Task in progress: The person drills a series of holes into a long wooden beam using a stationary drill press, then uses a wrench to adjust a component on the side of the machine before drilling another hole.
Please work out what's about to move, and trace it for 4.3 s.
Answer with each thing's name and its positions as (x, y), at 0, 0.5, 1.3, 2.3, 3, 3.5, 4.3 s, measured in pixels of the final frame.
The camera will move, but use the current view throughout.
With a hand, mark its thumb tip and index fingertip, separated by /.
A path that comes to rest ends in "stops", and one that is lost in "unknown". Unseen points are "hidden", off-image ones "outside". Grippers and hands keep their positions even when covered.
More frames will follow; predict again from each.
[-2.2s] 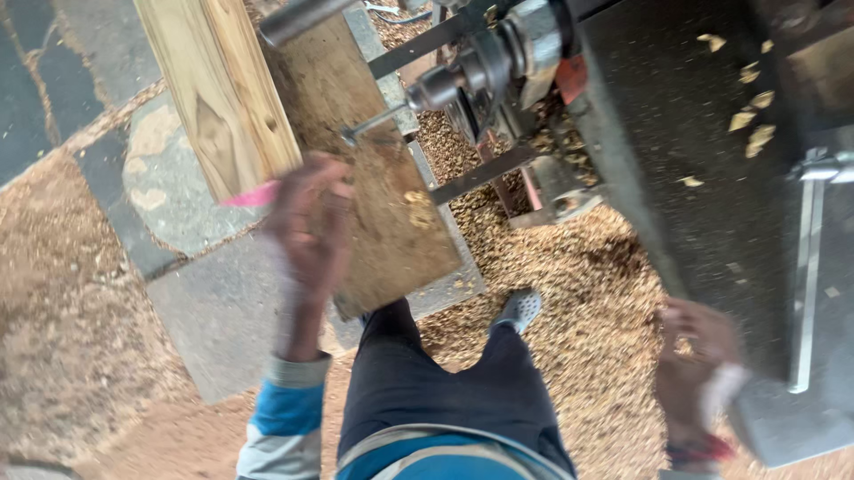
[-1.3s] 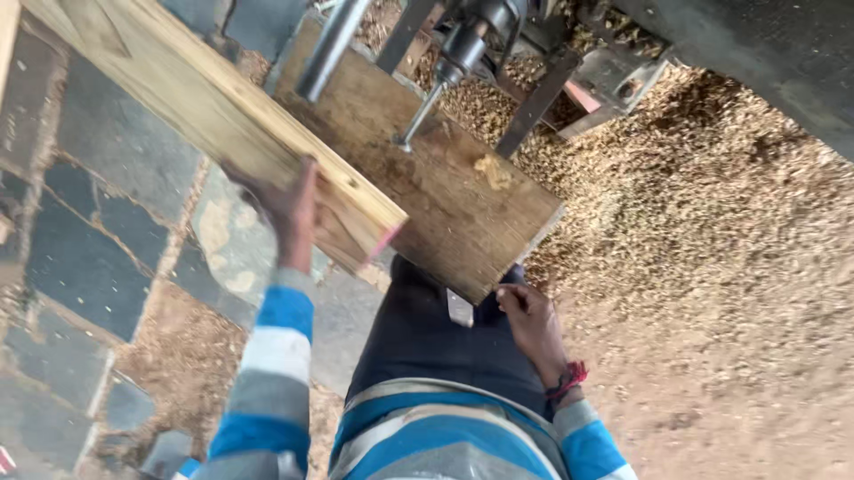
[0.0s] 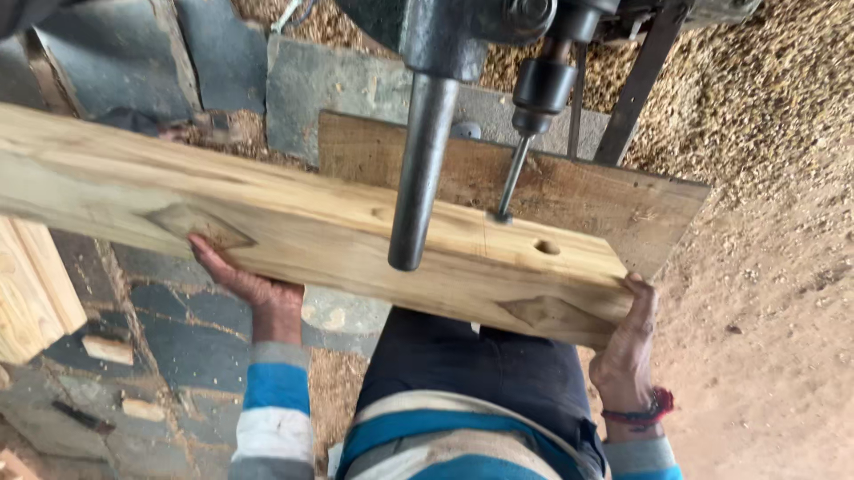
long wooden beam: (307, 229) (313, 230) (300, 239) (324, 213) (318, 215) (280, 218) (295, 202)
left hand: (193, 248)/(199, 220) (201, 240)/(208, 211) (392, 308)/(399, 305) (387, 215)/(394, 196) (358, 220)/(312, 196) (346, 273)/(320, 216) (337, 255)/(321, 206)
right hand: (637, 286)/(623, 277) (643, 286)/(636, 274) (636, 295)/(604, 286) (636, 275)/(628, 257) (632, 273)/(629, 250) (626, 295)/(622, 266) (625, 304)/(627, 284)

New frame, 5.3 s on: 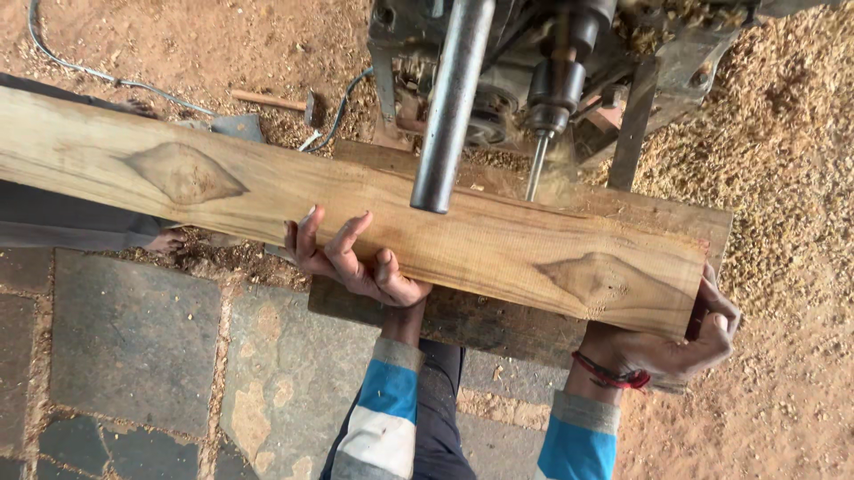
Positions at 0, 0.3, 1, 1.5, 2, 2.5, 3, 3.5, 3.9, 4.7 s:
long wooden beam: (350, 207) (351, 210) (348, 206) (352, 207) (345, 203) (329, 196) (326, 193) (322, 188) stops
left hand: (383, 255)/(368, 218) (379, 256)/(363, 220) (379, 251)/(364, 216) (380, 251)/(365, 214) (377, 246)/(364, 208) (375, 242)/(362, 203) (377, 242)/(364, 200) (372, 235)/(361, 194) (366, 232)/(356, 190) (367, 225)/(356, 186)
right hand: (714, 335)/(701, 311) (706, 335)/(705, 306) (707, 314)/(696, 300) (691, 300)/(701, 290) (694, 282)/(692, 272) (707, 284)/(684, 257) (706, 276)/(679, 262) (706, 270)/(682, 244) (709, 265)/(679, 242) (707, 245)/(682, 228)

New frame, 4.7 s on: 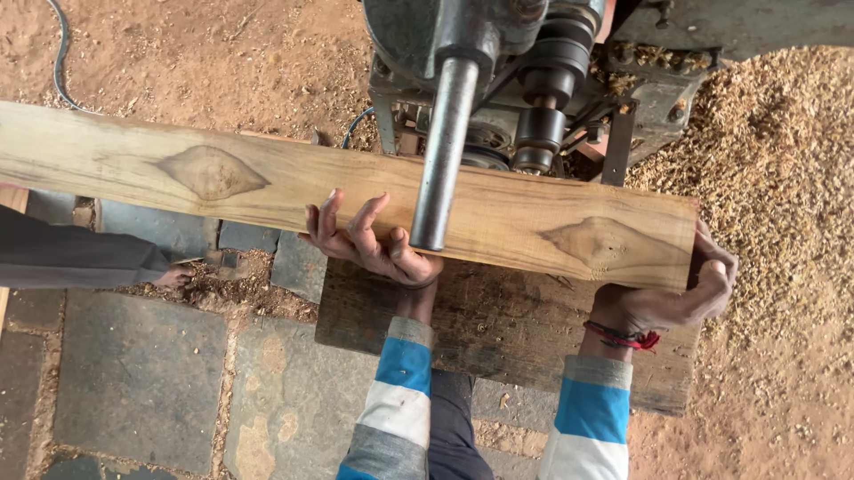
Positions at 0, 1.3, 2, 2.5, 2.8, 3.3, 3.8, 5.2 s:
long wooden beam: (350, 195) (289, 198) (269, 195) (307, 238) (334, 269) (370, 264) (367, 255) (320, 196)
left hand: (394, 234)/(383, 198) (436, 271)/(412, 155) (410, 287)/(402, 180) (366, 318)/(293, 263) (309, 288)/(311, 272) (307, 298)/(313, 282) (301, 284)/(309, 270) (394, 254)/(343, 247)
right hand: (711, 272)/(687, 255) (624, 219)/(664, 195) (612, 254)/(629, 232) (605, 325)/(614, 304) (603, 336)/(614, 320) (632, 328)/(624, 304) (637, 345)/(633, 320) (603, 307)/(602, 273)

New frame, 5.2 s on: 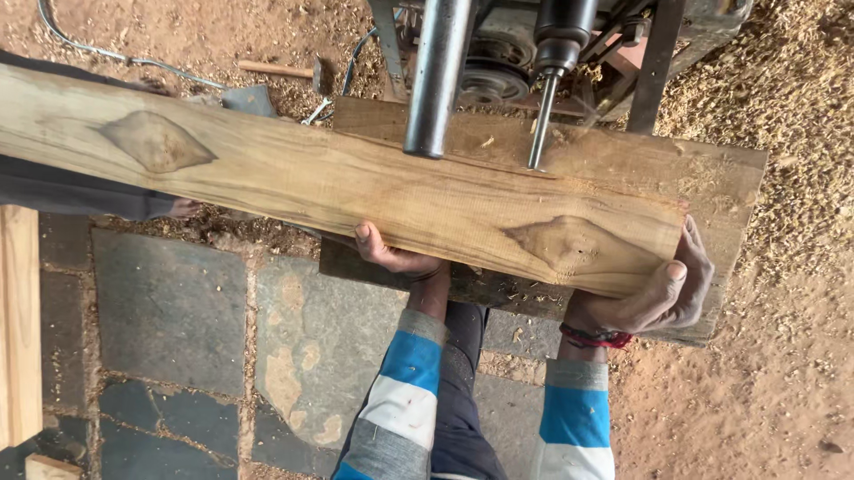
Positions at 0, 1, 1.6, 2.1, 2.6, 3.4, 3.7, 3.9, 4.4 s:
long wooden beam: (340, 180) (344, 162) (341, 152) (338, 142) (335, 138) (332, 140) (327, 139) (324, 134) (317, 163)
left hand: (429, 228)/(373, 229) (441, 210)/(382, 215) (456, 205)/(385, 209) (455, 194)/(385, 200) (449, 187)/(384, 196) (430, 187)/(383, 194) (441, 183)/(385, 193) (431, 179)/(388, 189) (421, 167)/(384, 166)
right hand: (685, 270)/(678, 227) (697, 242)/(684, 204) (702, 233)/(691, 200) (699, 221)/(686, 186) (698, 212)/(682, 178) (689, 198)/(680, 157) (682, 192)/(672, 153) (677, 186)/(669, 151) (678, 190)/(681, 158)

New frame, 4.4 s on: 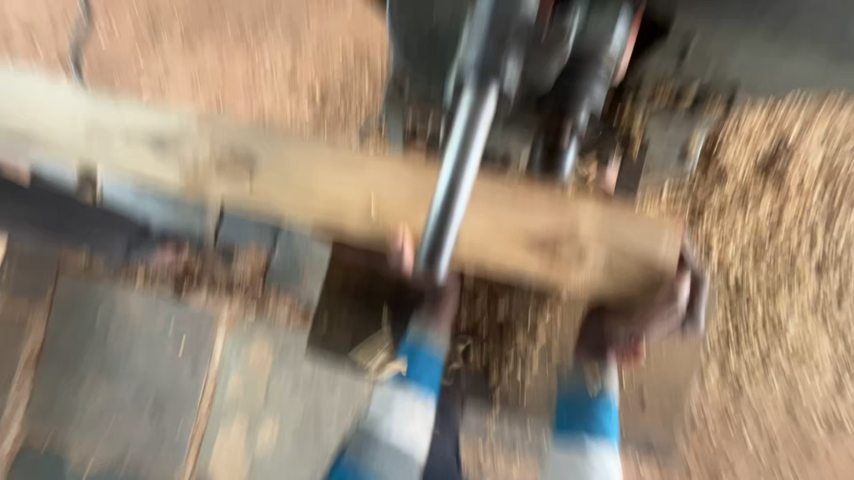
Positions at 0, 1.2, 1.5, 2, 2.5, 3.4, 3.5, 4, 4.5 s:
long wooden beam: (340, 191) (268, 174) (262, 203) (262, 362) (227, 456) outside outside outside outside
left hand: (437, 201)/(402, 198) (270, 205)/(256, 200) (259, 241)/(265, 216) (316, 397)/(330, 361) (328, 446)/(280, 465) outside outside outside outside
right hand: (685, 260)/(689, 229) (584, 199)/(631, 184) (580, 257)/(624, 239) (604, 437)/(587, 408) outside/(509, 479) outside outside outside outside

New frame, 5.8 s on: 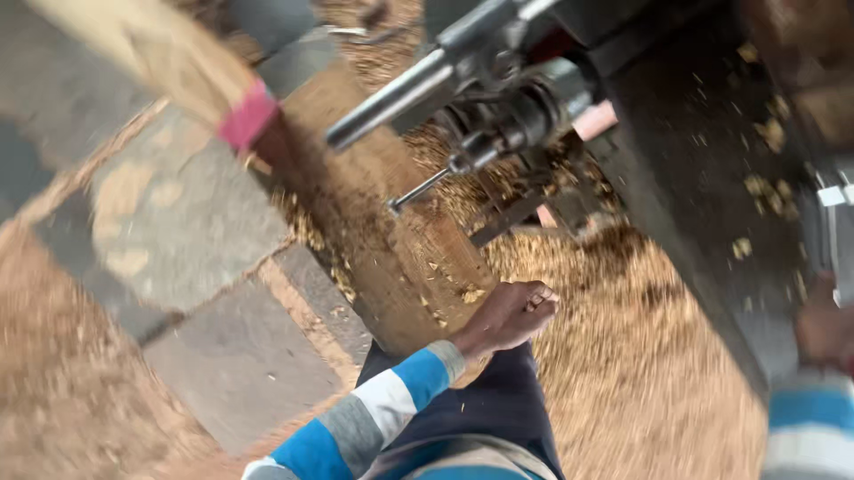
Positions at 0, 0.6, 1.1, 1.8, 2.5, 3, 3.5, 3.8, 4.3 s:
steel socket wrench: hidden (706, 293) (582, 264) (581, 250) (580, 238) (603, 242) (592, 224) (592, 230) (584, 240)
left hand: (551, 308)/(553, 303) (627, 277)/(623, 265) (545, 211)/(546, 200) (564, 187)/(561, 177) (571, 177)/(565, 174) (555, 177)/(553, 177) (559, 173)/(554, 176) (560, 173)/(551, 178) (553, 178)/(544, 181)

